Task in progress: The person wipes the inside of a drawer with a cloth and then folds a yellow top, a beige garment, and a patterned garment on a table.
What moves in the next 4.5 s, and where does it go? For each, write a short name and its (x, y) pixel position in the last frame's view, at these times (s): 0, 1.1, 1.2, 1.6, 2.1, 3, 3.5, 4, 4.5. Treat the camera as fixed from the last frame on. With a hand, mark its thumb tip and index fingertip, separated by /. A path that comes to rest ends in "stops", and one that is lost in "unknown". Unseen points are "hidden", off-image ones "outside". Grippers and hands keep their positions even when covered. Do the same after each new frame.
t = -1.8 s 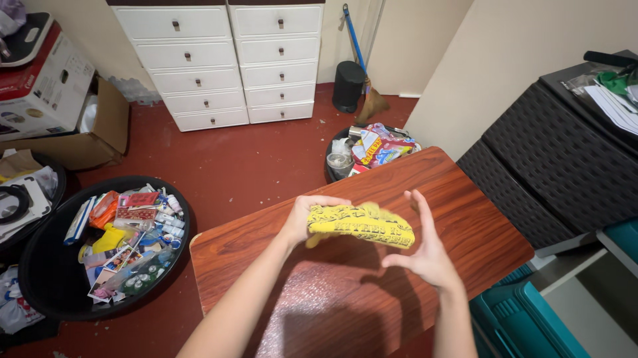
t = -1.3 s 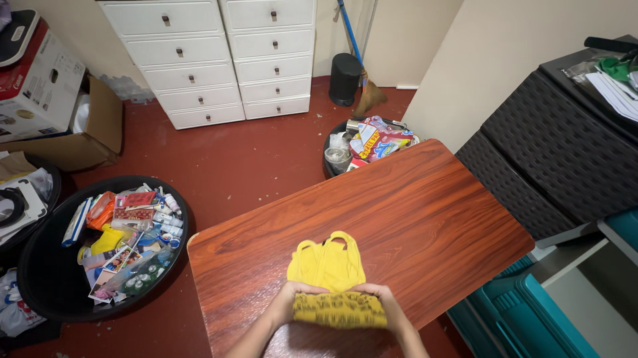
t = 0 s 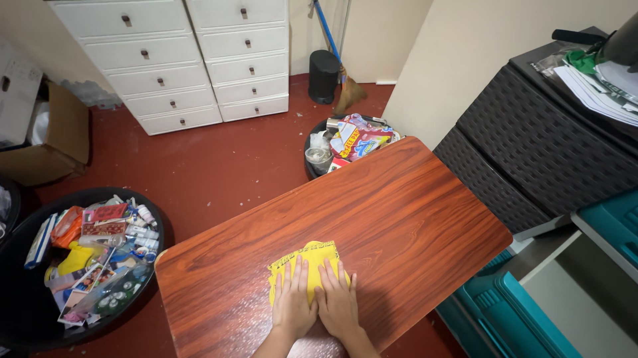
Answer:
yellow top: (309, 273) (416, 226) (422, 228) (426, 234) (428, 256) stops
left hand: (317, 294)/(303, 263) (323, 329)/(316, 296) (322, 328)/(316, 296) (323, 327)/(316, 296) (322, 353)/(329, 335) outside outside outside outside
right hand: (316, 288)/(322, 268) (415, 244)/(433, 237) (409, 247)/(433, 247) (401, 255)/(420, 237) (394, 346)/(431, 337) outside unknown

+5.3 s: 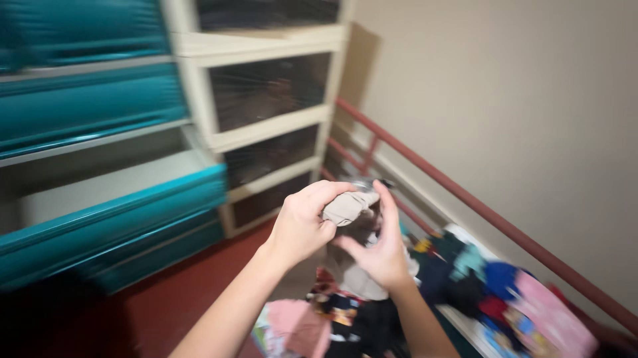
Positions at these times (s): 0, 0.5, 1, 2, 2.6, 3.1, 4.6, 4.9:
beige shorts: (351, 224) outside outside outside outside outside outside outside
left hand: (331, 215)/(351, 190) outside outside outside outside outside outside outside
right hand: (341, 238)/(369, 188) (155, 323)/(149, 294) outside outside outside outside outside outside

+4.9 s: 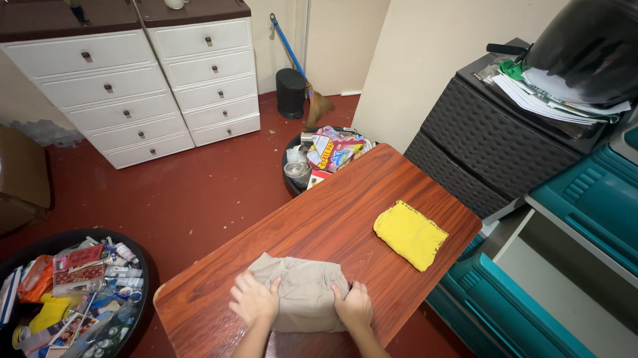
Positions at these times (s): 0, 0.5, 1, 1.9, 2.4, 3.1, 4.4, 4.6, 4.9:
beige shorts: (302, 292) (310, 277) (321, 234) (353, 199) (348, 221) stops
left hand: (279, 278)/(247, 274) (283, 254)/(257, 250) (299, 249)/(278, 256) (340, 235)/(313, 212) (336, 291)/(324, 265) outside outside outside outside
right hand: (333, 285)/(350, 285) (337, 271)/(346, 272) (350, 234)/(352, 221) (342, 231)/(349, 212) (345, 297)/(359, 271) outside outside outside outside

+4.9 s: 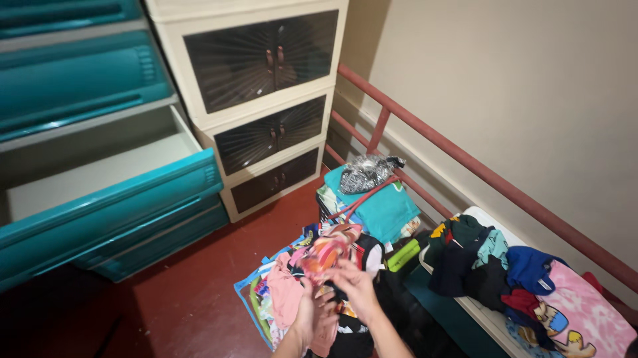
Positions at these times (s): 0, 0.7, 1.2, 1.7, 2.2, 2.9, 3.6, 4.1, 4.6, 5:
pink and orange patterned garment: (324, 261) outside outside outside hidden hidden outside hidden outside outside
left hand: (304, 279)/(327, 284) outside/(151, 356) outside unknown
right hand: (335, 277)/(327, 274) (212, 356)/(219, 328) outside outside outside outside outside unknown

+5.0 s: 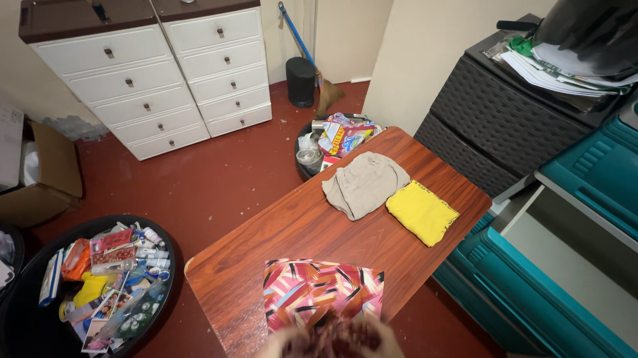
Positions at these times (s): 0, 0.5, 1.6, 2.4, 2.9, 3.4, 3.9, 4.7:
pink and orange patterned garment: (323, 301) (319, 272) (326, 244) (345, 236) (370, 251) (345, 254) (335, 287) (328, 272)
left hand: (302, 330)/(311, 314) (282, 266)/(274, 260) (253, 211)/(252, 218) (238, 204)/(253, 199) (312, 241)/(323, 249) (282, 215)/(283, 215) (315, 237)/(319, 236) (277, 211)/(283, 229)
right hand: (349, 345)/(353, 326) (329, 272)/(334, 248) (392, 219)/(391, 206) (412, 198)/(407, 195) (395, 199)/(383, 195) (409, 229)/(396, 223) (343, 255)/(345, 225) (359, 245)/(357, 253)

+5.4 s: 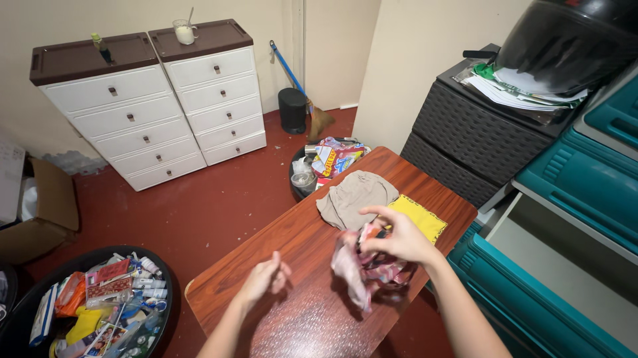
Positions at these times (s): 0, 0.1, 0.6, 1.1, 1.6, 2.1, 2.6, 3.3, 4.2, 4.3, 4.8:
pink and orange patterned garment: (371, 268) (367, 280) (358, 281) (367, 277) (333, 210) (321, 287) (329, 288) (333, 287) (336, 307) (335, 309) (337, 301)
left hand: (277, 253)/(288, 275) (294, 258)/(303, 267) (334, 291)/(341, 260) (283, 243)/(287, 241) (273, 228)/(277, 216) (254, 324)/(264, 320) (278, 286)/(282, 284) (308, 292)/(303, 285) (302, 301)/(298, 305) (305, 297)/(296, 297) (328, 283)/(326, 273)
right hand: (364, 247)/(360, 217) (362, 263)/(351, 224) (385, 248)/(376, 213) (406, 251)/(395, 219) (384, 212)/(381, 206) (372, 322)/(357, 304) (376, 324)/(359, 313) (354, 339)/(341, 326) (338, 284)/(342, 277) (339, 286)/(347, 277) (347, 280)/(361, 250)

